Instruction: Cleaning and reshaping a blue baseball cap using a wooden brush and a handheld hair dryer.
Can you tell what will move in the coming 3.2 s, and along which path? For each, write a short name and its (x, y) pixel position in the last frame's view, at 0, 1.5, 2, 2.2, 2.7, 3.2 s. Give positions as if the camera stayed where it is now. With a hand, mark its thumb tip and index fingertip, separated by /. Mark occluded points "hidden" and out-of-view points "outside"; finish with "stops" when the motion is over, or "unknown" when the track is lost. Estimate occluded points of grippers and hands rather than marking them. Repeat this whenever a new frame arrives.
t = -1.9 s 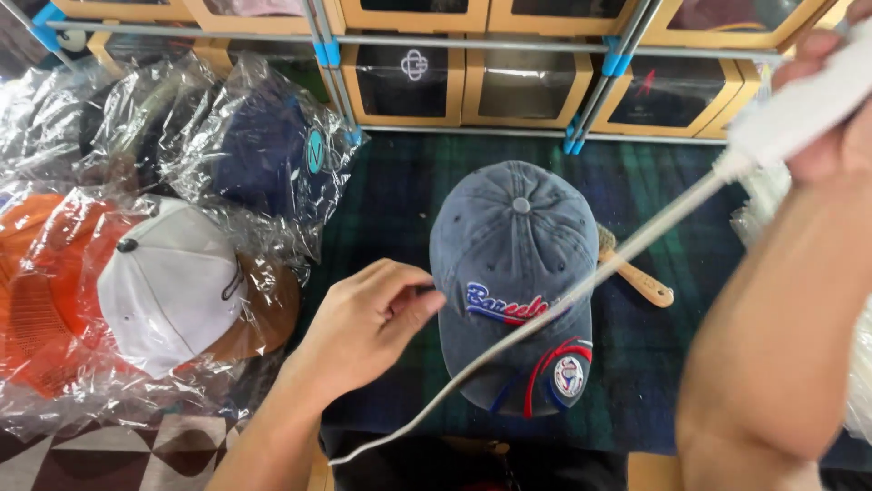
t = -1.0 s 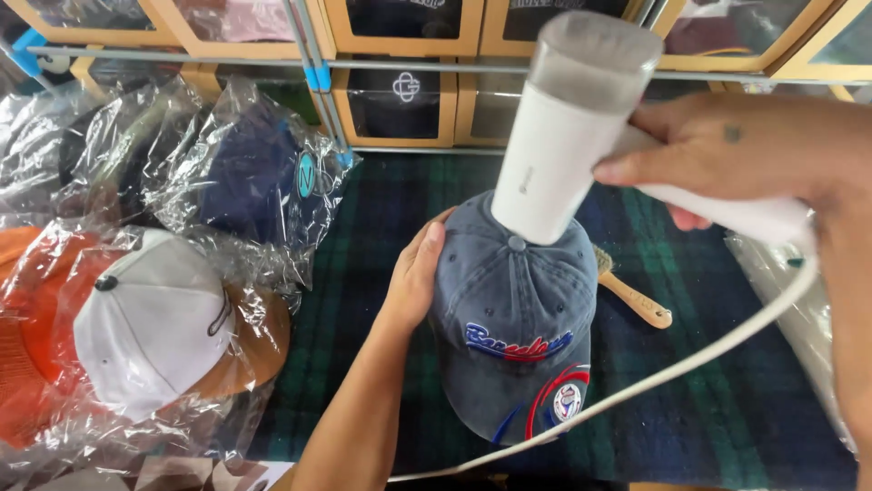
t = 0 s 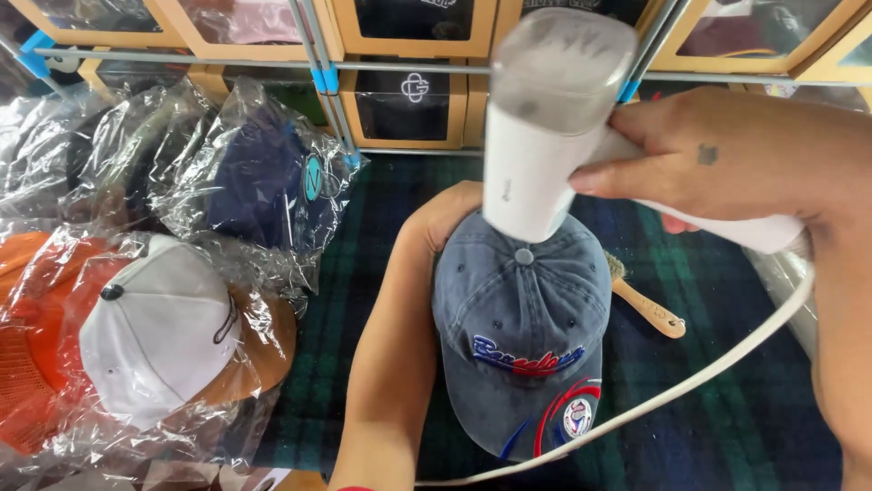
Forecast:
white handheld steamer/dryer: (552, 136) (723, 247) (706, 301) (712, 286) (733, 272) (727, 248)
left hand: (513, 196)/(525, 208) (531, 213)/(550, 204) (523, 208)/(552, 203) (529, 207)/(553, 198) (526, 208)/(550, 199) (524, 207)/(545, 193)
right hand: (579, 179)/(608, 190) (733, 321)/(724, 327) (708, 339)/(675, 359) (709, 326)/(677, 341) (730, 324)/(695, 330) (726, 304)/(712, 324)

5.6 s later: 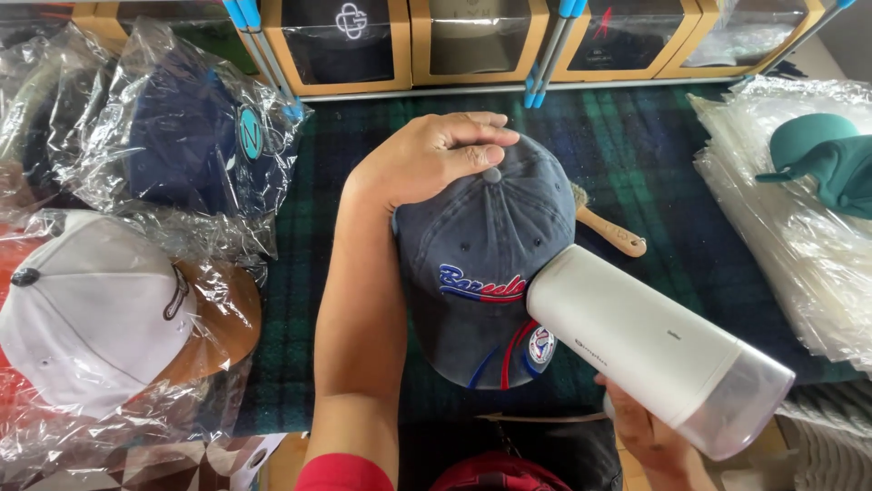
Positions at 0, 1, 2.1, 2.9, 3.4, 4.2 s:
white handheld steamer/dryer: hidden (657, 344) (670, 291) (691, 208) (653, 128) (612, 110)
left hand: (505, 157)/(512, 142) (494, 152)/(514, 144) (487, 154)/(509, 143) (478, 134)/(504, 125) stops

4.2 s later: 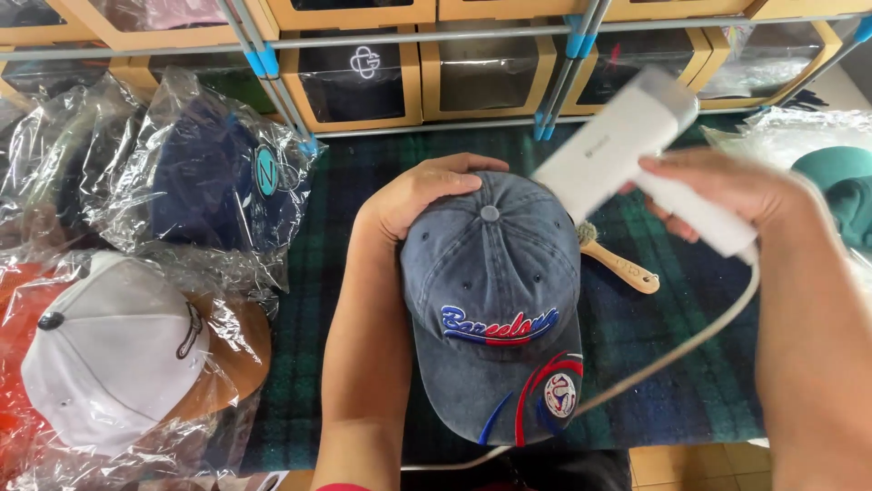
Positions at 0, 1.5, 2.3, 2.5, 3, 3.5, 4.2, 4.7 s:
white handheld steamer/dryer: (620, 150) (657, 315) (496, 284) (511, 338) (511, 233) (540, 200) (559, 232) (323, 356)
blue Barcelona baseball cap: (493, 300) (454, 329) (519, 389) (481, 211) (515, 357) (512, 345) (509, 372) (498, 307)
left hand: (477, 180)/(507, 170) outside/(571, 360) (465, 382)/(438, 303) (460, 392)/(435, 293) (446, 328)/(420, 266) (459, 297)/(448, 251) (451, 308)/(417, 269) (302, 414)/(284, 384)
right hand: (644, 173)/(622, 190) (571, 389)/(593, 390) (531, 339)/(498, 218) (535, 328)/(506, 206) (553, 340)/(508, 216) (552, 326)/(505, 216) (562, 322)/(528, 214) (509, 280)/(478, 194)

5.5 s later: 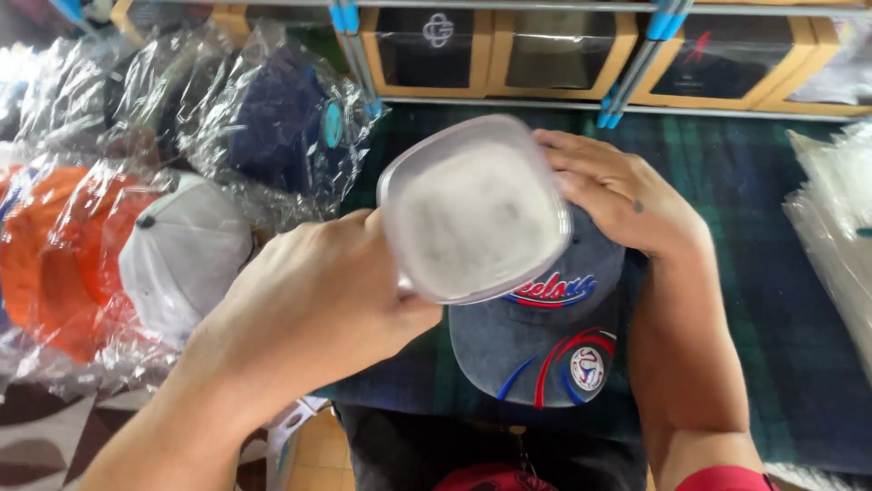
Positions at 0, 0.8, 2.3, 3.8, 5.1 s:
white handheld steamer/dryer: (474, 211) (425, 263) (488, 197) (704, 365) (603, 382)
blue Barcelona baseball cap: (542, 297) (556, 268) (535, 297) (519, 272) (524, 245)
left hand: (432, 290)/(406, 254) (426, 316)/(427, 256) (468, 291)/(434, 249) (463, 351)/(467, 319) (459, 339)/(474, 316)
right hand: (572, 173)/(535, 160) (561, 174)/(532, 148) (568, 177)/(537, 151) (707, 430)/(714, 448) (671, 449)/(649, 419)

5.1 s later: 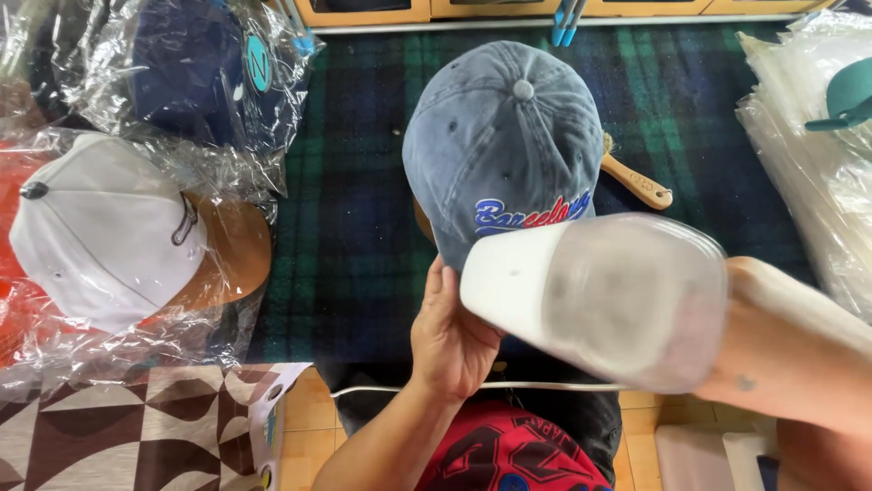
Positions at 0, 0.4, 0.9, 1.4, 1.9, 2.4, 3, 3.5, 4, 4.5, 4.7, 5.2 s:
white handheld steamer/dryer: (593, 293) (691, 262) (573, 309) (471, 290) (715, 250) (736, 57) (724, 166) (683, 245) (726, 160) outside outside outside
blue Barcelona baseball cap: (501, 164) (500, 191) (500, 173) (498, 154) (495, 194) (503, 188) (498, 189) (497, 190) (468, 188) (503, 193) stops
left hand: (444, 273)/(455, 248) (422, 256)/(432, 234) (417, 255)/(435, 227) (430, 259)/(436, 248) (413, 257)/(389, 229) (476, 38)/(507, 46) (445, 41)/(466, 83) (442, 42)/(462, 72) (680, 408)/(626, 205) (370, 35)/outside outside outside
right hand: (663, 345)/(640, 321) (698, 329)/(694, 255) (614, 328)/(634, 303) (550, 325)/(558, 298) (710, 305)/(715, 303) (718, 124)/(707, 132) (702, 215)/(676, 222) (679, 280)/(644, 302) (665, 353)/(627, 165) (531, 142)/(539, 40) (539, 143)/(544, 25) (575, 124)/(534, 53)

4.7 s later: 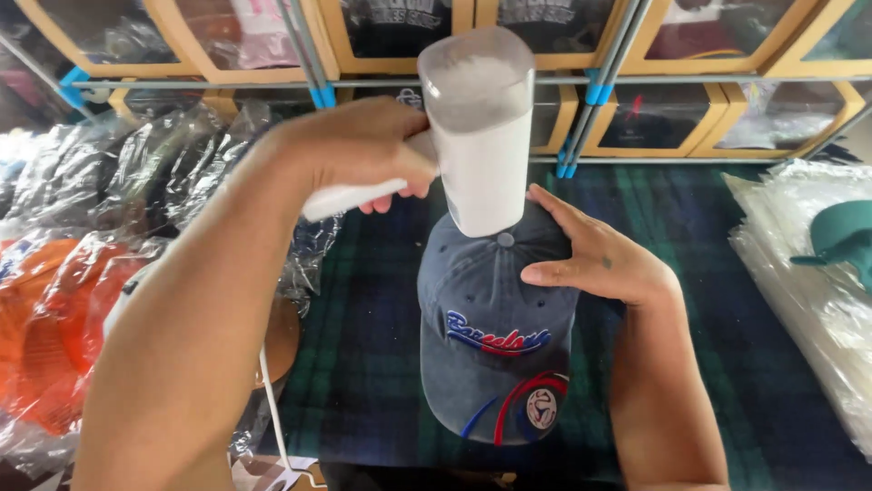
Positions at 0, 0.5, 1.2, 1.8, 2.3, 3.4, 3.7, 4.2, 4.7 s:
white handheld steamer/dryer: (477, 136) (503, 132) (570, 136) (506, 113) (411, 136) (535, 127) (443, 126) (432, 166) (347, 292)
left hand: (431, 190)/(432, 179) (443, 169)/(446, 154) (504, 159)/(507, 137) (465, 144)/(465, 113) (392, 176)/(369, 171) (469, 155)/(476, 137) (413, 161)/(395, 160) (410, 217)/(388, 203) (358, 338)/(355, 342)
right hand: (524, 281)/(532, 188) (550, 271)/(526, 205) (547, 272)/(518, 217) (547, 273)/(527, 211) (528, 293)/(517, 210) (527, 252)/(515, 203) (522, 263)/(512, 209) (515, 241)/(508, 199) (526, 219)/(504, 204)

